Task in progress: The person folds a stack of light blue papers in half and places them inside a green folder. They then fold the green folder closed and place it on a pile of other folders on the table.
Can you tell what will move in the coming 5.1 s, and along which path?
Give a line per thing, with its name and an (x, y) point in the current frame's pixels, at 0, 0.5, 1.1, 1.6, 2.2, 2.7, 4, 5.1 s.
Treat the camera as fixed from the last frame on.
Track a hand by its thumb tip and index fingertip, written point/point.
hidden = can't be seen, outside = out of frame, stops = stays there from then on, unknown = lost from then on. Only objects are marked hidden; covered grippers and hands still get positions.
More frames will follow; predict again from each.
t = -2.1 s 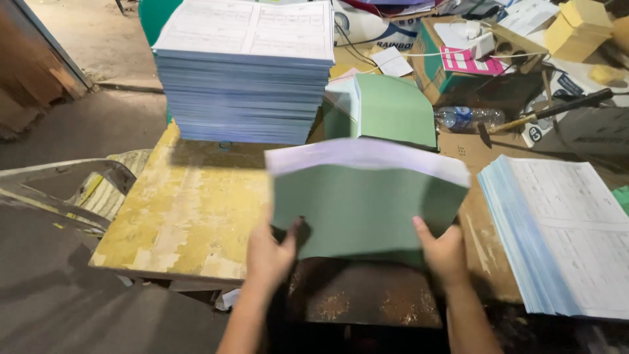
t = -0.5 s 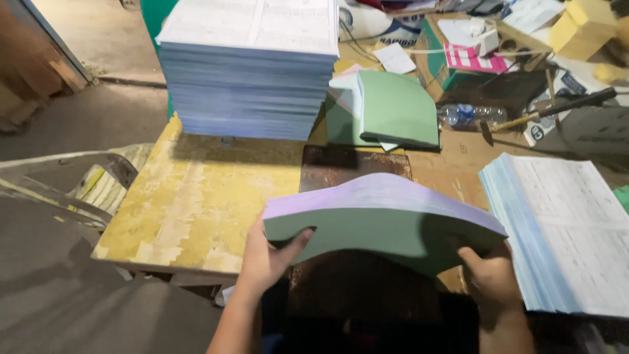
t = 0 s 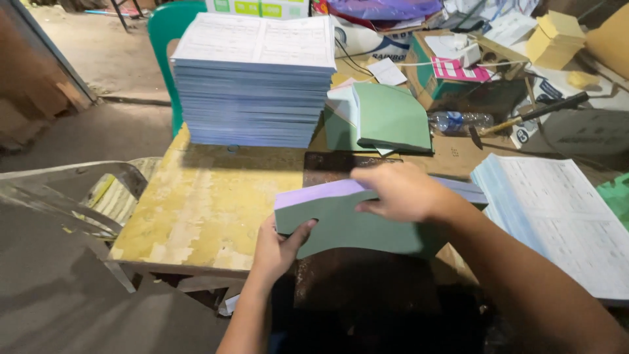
paper stack with green cover sheet: (371, 220) (413, 184) (417, 198) (441, 164) (417, 167) (390, 177) (405, 201) (402, 169)
left hand: (317, 225)/(307, 213) (355, 221)/(341, 187) (380, 211)/(349, 179) (368, 200)/(356, 162) (362, 200)/(359, 165) (348, 195)/(325, 181) (356, 197)/(324, 158) (354, 209)/(347, 181)
right hand: (359, 213)/(351, 183) (441, 202)/(462, 189) (432, 220)/(441, 210) (434, 218)/(442, 206) (413, 213)/(417, 205) (413, 203)/(418, 206) (432, 217)/(445, 200) (397, 199)/(414, 213)

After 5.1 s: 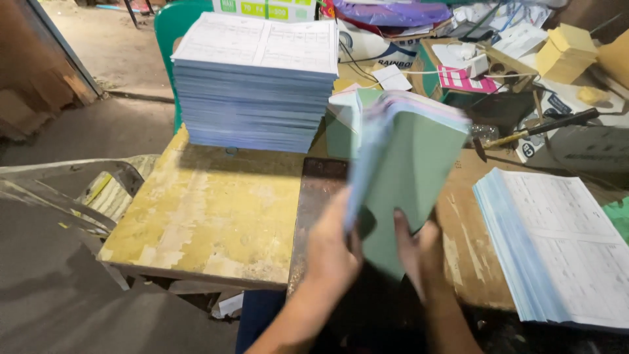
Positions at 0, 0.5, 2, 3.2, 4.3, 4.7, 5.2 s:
paper stack with green cover sheet: (403, 177) (398, 206) (405, 202) (391, 174) (410, 172) (403, 195) (417, 160)
left hand: (350, 217)/(344, 187) (351, 206)/(319, 164) (356, 203)/(328, 155) (346, 204)/(331, 186) (351, 202)/(347, 178) (360, 206)/(330, 163) (349, 200)/(348, 178)
right hand: (396, 207)/(414, 222) (427, 217)/(434, 208) (435, 223)/(455, 199) (398, 210)/(418, 206) (403, 208)/(422, 220) (427, 209)/(440, 191) (429, 219)/(441, 205)

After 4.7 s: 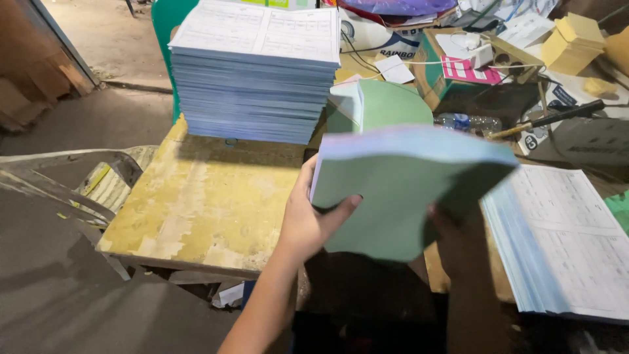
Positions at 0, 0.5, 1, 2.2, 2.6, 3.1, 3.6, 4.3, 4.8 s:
paper stack with green cover sheet: (405, 192) (420, 156) (393, 174) (426, 149) (395, 175) (413, 187) (410, 182) (406, 186) (405, 183)
left hand: (361, 202)/(331, 158) (350, 196)/(349, 174) (346, 202)/(336, 177) (353, 191)/(345, 159) (347, 191)/(330, 167) (363, 195)/(348, 159) (362, 207)/(360, 175) (354, 198)/(346, 181) (360, 195)/(343, 164)
right hand: (428, 206)/(442, 187) (431, 216)/(443, 201) (413, 207)/(425, 192) (424, 214)/(434, 204) (415, 197)/(429, 187) (442, 213)/(460, 184) (412, 201)/(424, 207) (429, 203)/(443, 192) (436, 183)/(442, 174)

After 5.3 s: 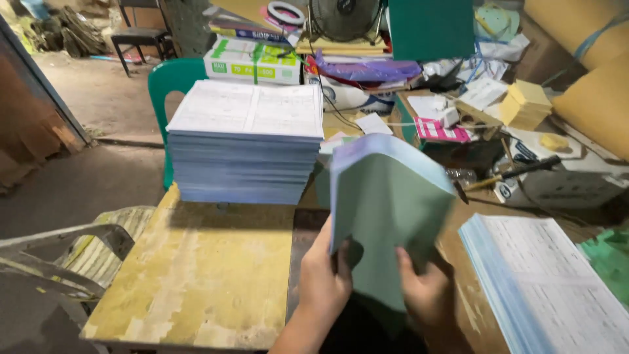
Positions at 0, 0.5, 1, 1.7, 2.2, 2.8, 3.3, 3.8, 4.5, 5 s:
paper stack with green cover sheet: (388, 216) (404, 255) (410, 217) (387, 255) (409, 211) (383, 239) (407, 214) (393, 252) (379, 254) (376, 293)
left hand: (344, 241)/(341, 210) (343, 253)/(337, 222) (353, 260)/(358, 220) (350, 257)/(323, 232) (356, 249)/(345, 227) (346, 248)/(321, 221) (359, 248)/(333, 206) (351, 253)/(335, 223) (335, 258)/(329, 242) (290, 322)/(281, 317)
right hand: (398, 250)/(402, 250) (423, 275)/(439, 269) (404, 258)/(406, 270) (411, 267)/(414, 270) (415, 260)/(419, 253) (408, 259)/(420, 253) (414, 251)/(416, 233) (420, 271)/(425, 251) (405, 270)/(416, 264) (428, 281)/(420, 254)

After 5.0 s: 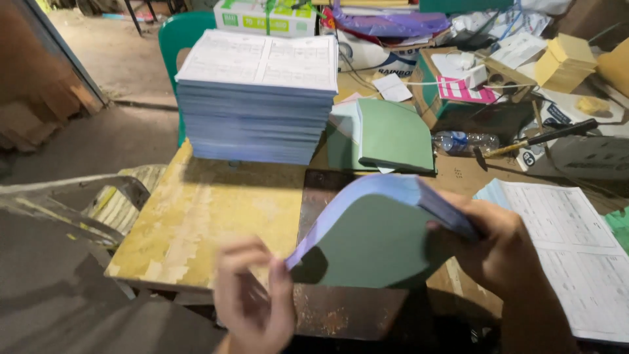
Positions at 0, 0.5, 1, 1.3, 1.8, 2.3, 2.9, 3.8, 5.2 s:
paper stack with green cover sheet: (378, 236) (372, 291) (376, 294) (378, 292) (379, 293) (400, 318) (379, 262) (383, 257) (376, 255)
left hand: (290, 257)/(281, 252) (310, 300)/(315, 283) (303, 281)/(306, 287) (300, 283)/(299, 291) (315, 309)/(314, 285) (326, 323)/(327, 291) (315, 263)/(285, 225) (306, 261)/(294, 227) (305, 252)/(288, 224)
right hand: (433, 229)/(428, 203) (380, 339)/(356, 310) (363, 330)/(363, 312) (370, 317)/(389, 324) (408, 339)/(399, 328) outside/(460, 333) (437, 287)/(449, 267) (447, 277)/(460, 264) (427, 266)/(435, 263)

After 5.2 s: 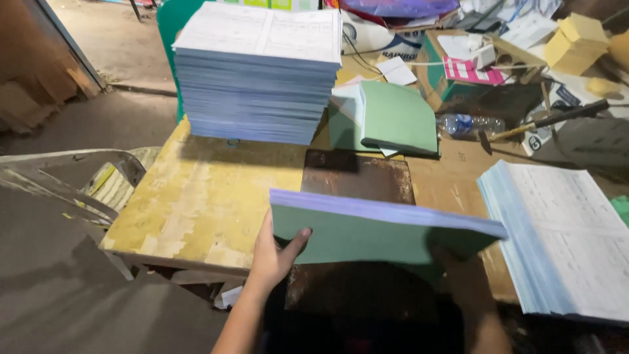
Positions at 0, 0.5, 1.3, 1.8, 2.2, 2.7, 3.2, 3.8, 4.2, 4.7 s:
paper stack with green cover sheet: (381, 236) (384, 219) (383, 244) (381, 232) (372, 230) (524, 260) outside (606, 244) (598, 243) (600, 239)
left hand: (308, 228)/(291, 201) (307, 225)/(297, 209) (305, 234)/(298, 221) (302, 229)/(297, 205) (298, 229)/(295, 212) (460, 174)/(464, 160) (606, 158)/(582, 144) (563, 166)/(540, 166) (497, 155)/(502, 154) (507, 171)/(510, 159)
right hand: (433, 249)/(441, 248) (440, 250)/(448, 237) (449, 256)/(454, 241) (451, 243)/(451, 228) (440, 259)/(434, 247) outside unknown

